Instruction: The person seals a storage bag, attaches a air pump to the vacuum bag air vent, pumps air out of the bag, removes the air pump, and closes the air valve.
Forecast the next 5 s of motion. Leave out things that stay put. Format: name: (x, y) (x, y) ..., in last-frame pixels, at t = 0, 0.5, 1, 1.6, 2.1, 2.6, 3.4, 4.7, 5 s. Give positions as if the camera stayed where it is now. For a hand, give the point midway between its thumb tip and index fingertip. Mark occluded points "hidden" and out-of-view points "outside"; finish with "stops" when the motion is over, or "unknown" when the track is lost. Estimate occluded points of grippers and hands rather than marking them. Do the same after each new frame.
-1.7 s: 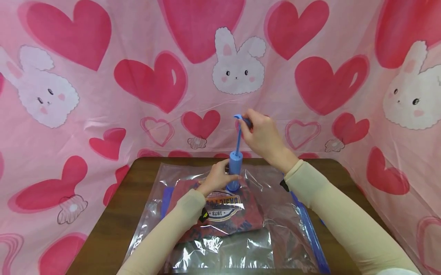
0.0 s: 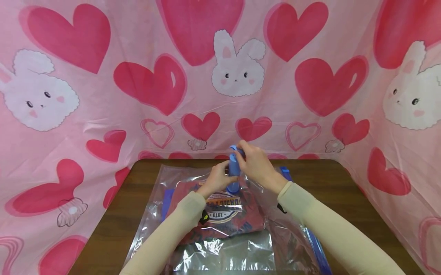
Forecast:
right hand: (235, 154) (233, 150) (235, 124) (238, 115) (236, 134) (235, 148) (233, 153) (237, 109) (239, 114)

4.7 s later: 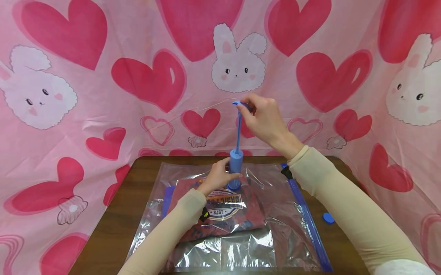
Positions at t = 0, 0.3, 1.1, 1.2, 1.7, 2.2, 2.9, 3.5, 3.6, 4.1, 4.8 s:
right hand: (238, 106) (240, 110) (236, 146) (237, 147) (236, 150) (237, 130) (242, 108) (238, 130) (238, 135) (237, 147) (237, 149)

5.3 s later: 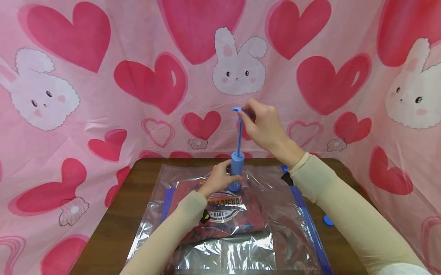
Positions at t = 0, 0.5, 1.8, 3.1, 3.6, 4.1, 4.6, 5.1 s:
right hand: (240, 114) (242, 119) (236, 155) (242, 114) (238, 141) (237, 154) (237, 149) (240, 106)

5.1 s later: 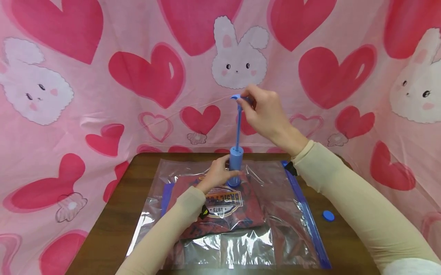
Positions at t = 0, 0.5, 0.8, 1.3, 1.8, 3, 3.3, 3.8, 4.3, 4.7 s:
right hand: (239, 101) (242, 108) (238, 131) (236, 146) (238, 148) (238, 155) (239, 154) (238, 152) (234, 152) (233, 152)

